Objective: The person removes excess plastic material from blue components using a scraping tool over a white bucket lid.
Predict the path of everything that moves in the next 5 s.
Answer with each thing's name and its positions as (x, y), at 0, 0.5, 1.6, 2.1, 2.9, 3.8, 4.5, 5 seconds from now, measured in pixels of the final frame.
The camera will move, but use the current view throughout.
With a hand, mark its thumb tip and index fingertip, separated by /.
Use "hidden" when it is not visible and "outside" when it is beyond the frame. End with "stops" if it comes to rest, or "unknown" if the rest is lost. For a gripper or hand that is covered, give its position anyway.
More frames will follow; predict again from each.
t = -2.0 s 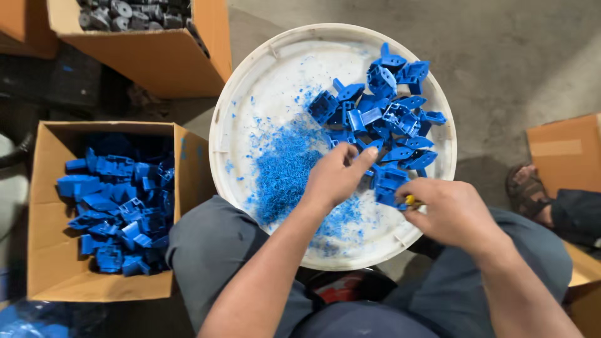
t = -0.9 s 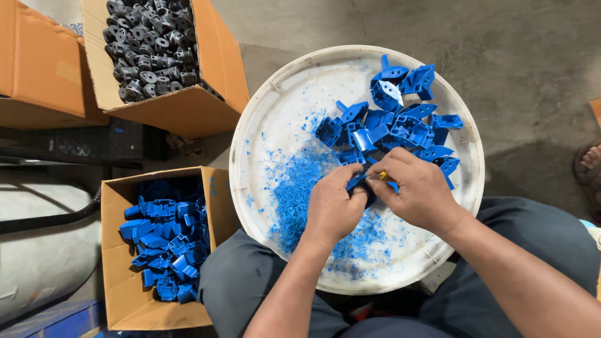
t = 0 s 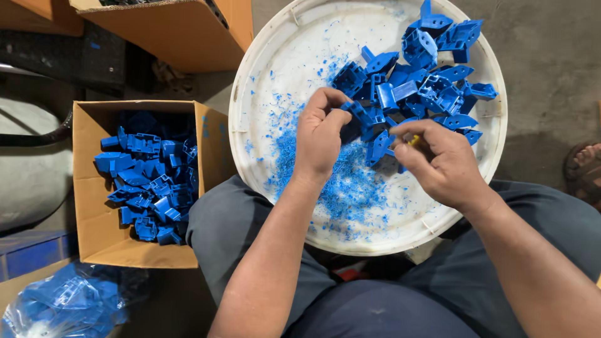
blue plastic component: (355, 122) (363, 148) (367, 153) (369, 152) (372, 151) (373, 148) (375, 148) (374, 139)
yellow-handled scraping tool: (412, 140) (397, 155) (392, 154) (397, 155) (393, 151) (397, 151) (399, 157) (403, 150)
left hand: (346, 113)/(349, 105) (368, 121)/(366, 113) (377, 120)/(375, 113) (378, 120)/(375, 114) (381, 115)/(379, 109) (380, 111)/(378, 106) (382, 112)/(378, 108) (367, 105)/(369, 109)
right hand: (400, 150)/(397, 135) (378, 165)/(380, 145) (361, 183)/(389, 154) (355, 178)/(392, 165) (359, 176)/(394, 158) (358, 174)/(394, 159) (358, 175)/(397, 170) (376, 155)/(392, 151)

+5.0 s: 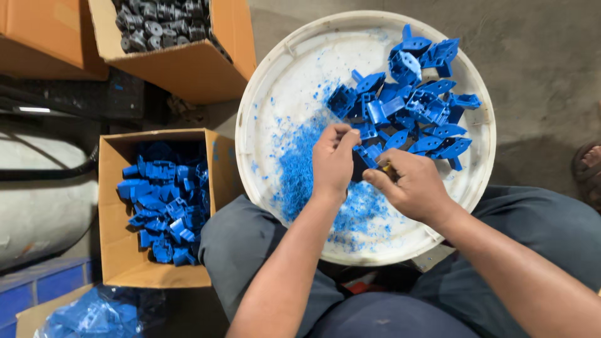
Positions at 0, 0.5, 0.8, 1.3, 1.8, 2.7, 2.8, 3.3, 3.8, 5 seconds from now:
yellow-handled scraping tool: (387, 169) (394, 157) (391, 159) (389, 164) (388, 169) (387, 161) (387, 162) (384, 163) (386, 166) (388, 177)
left hand: (355, 131)/(357, 134) (360, 133)/(365, 151) (359, 134)/(364, 150) (362, 134)/(368, 153) (364, 133)/(359, 157) (368, 148)/(364, 149) (369, 148)/(364, 150) (366, 140)/(363, 147) (367, 135)/(364, 153) (365, 133)/(361, 155)
right hand: (363, 175)/(379, 170) (364, 181)/(389, 157) (361, 189)/(388, 161) (356, 192)/(387, 165) (356, 178)/(384, 179) (358, 170)/(385, 169) (359, 169)/(386, 171) (359, 169)/(386, 176) (357, 198)/(388, 168) (354, 195)/(387, 181)

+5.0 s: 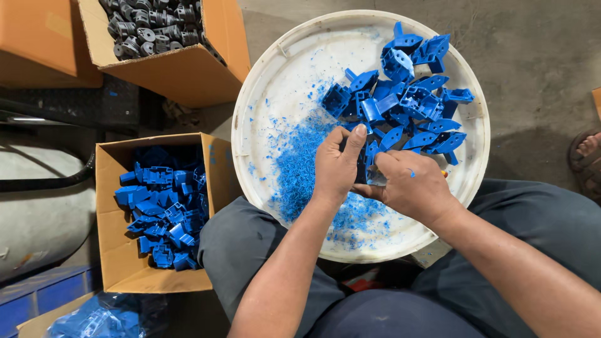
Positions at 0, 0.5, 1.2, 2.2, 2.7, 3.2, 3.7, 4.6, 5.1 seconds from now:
yellow-handled scraping tool: (385, 171) (381, 170) (380, 171) (380, 164) (381, 156) (379, 158) (382, 156) (385, 156) (387, 166)
left hand: (361, 129)/(358, 150) (359, 126)/(358, 149) (357, 125)/(356, 149) (345, 122)/(350, 137) (354, 124)/(350, 138) (354, 127)/(351, 138) (354, 126)/(352, 139) (355, 124)/(353, 139) (364, 129)/(356, 139)
right hand: (352, 190)/(384, 175) (345, 188)/(380, 171) (346, 188)/(384, 174) (351, 172)/(379, 164) (354, 173)/(381, 158) (352, 181)/(379, 159) (355, 178)/(380, 155) (358, 178)/(382, 156) (361, 184)/(394, 176)

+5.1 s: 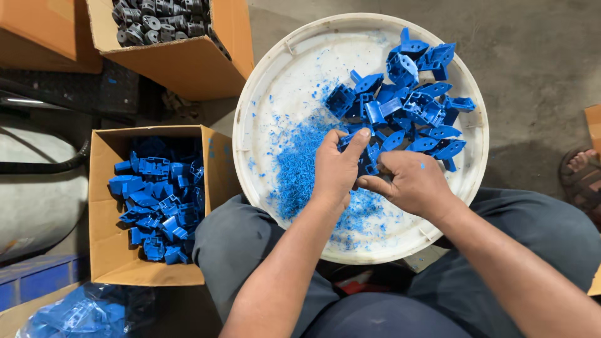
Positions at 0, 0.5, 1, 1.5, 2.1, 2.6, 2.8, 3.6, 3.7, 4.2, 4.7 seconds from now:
yellow-handled scraping tool: (386, 169) (386, 162) (384, 163) (393, 142) (390, 148) (392, 168) (404, 152) (389, 170) (389, 171) (390, 166) (393, 157)
left hand: (365, 131)/(357, 141) (351, 128)/(348, 133) (355, 132)/(351, 136) (360, 129)/(359, 138) (371, 134)/(367, 142) (356, 120)/(354, 130) (356, 125)/(363, 131) (355, 123)/(356, 141) (355, 123)/(356, 142) (350, 123)/(351, 130) (362, 133)/(358, 128)
right hand: (359, 186)/(392, 179) (358, 178)/(381, 170) (361, 168)/(383, 179) (398, 137)/(395, 144) (384, 149)/(387, 152) (370, 187)/(386, 164) (376, 165)/(392, 143) (364, 185)/(391, 178) (364, 185)/(391, 178) (365, 178)/(386, 177) (376, 161)/(383, 166)

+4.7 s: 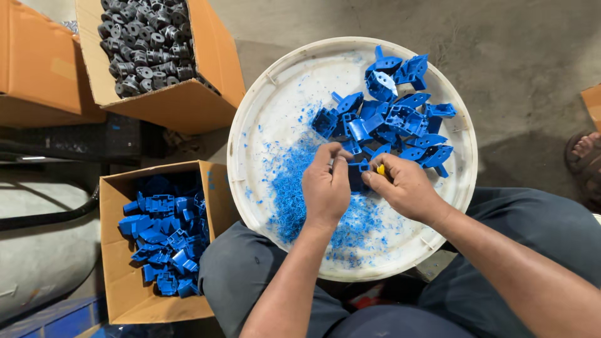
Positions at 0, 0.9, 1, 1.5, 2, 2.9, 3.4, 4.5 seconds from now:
blue plastic component: (356, 173) (356, 184) (356, 184) (357, 186) (356, 183) (358, 177) (358, 179) (363, 176)
yellow-handled scraping tool: (380, 170) (376, 179) (378, 180) (377, 182) (379, 184) (382, 173) (382, 178) (381, 179)
left hand: (345, 151)/(342, 147) (349, 154)/(345, 154) (350, 154)/(347, 156) (351, 157)/(347, 160) (348, 155)/(344, 158) (343, 152)/(354, 162) (346, 153)/(355, 160) (351, 156)/(354, 175)
right hand: (364, 176)/(372, 180) (354, 215)/(372, 179) (352, 215)/(371, 178) (352, 214)/(384, 192) (349, 209)/(380, 199) (356, 192)/(376, 172) (356, 196)/(378, 176) (360, 194)/(384, 186)

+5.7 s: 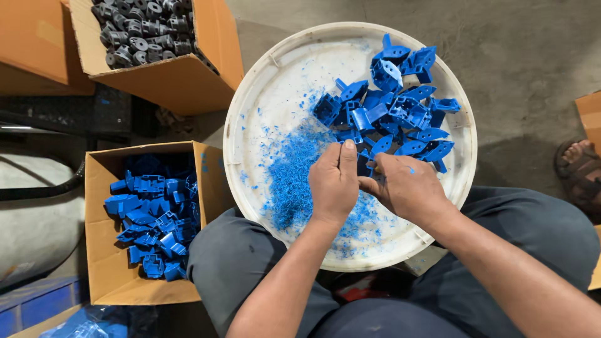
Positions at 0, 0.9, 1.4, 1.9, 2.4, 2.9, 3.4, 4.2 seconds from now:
blue plastic component: (363, 163) (334, 211) (336, 212) (338, 212) (341, 213) (354, 214) (356, 214) (357, 219)
yellow-handled scraping tool: (377, 167) (420, 252) (442, 264) (465, 276) (389, 224) (377, 216) (381, 216) (390, 214)
left hand: (350, 143)/(348, 163) (334, 187)/(337, 188) (346, 136)/(343, 135) (346, 160)/(344, 147) (339, 215)/(337, 206) (354, 215)/(354, 207) (356, 215)/(356, 206) (355, 197)/(357, 202)
right hand: (355, 184)/(381, 174) (393, 262)/(375, 247) unknown

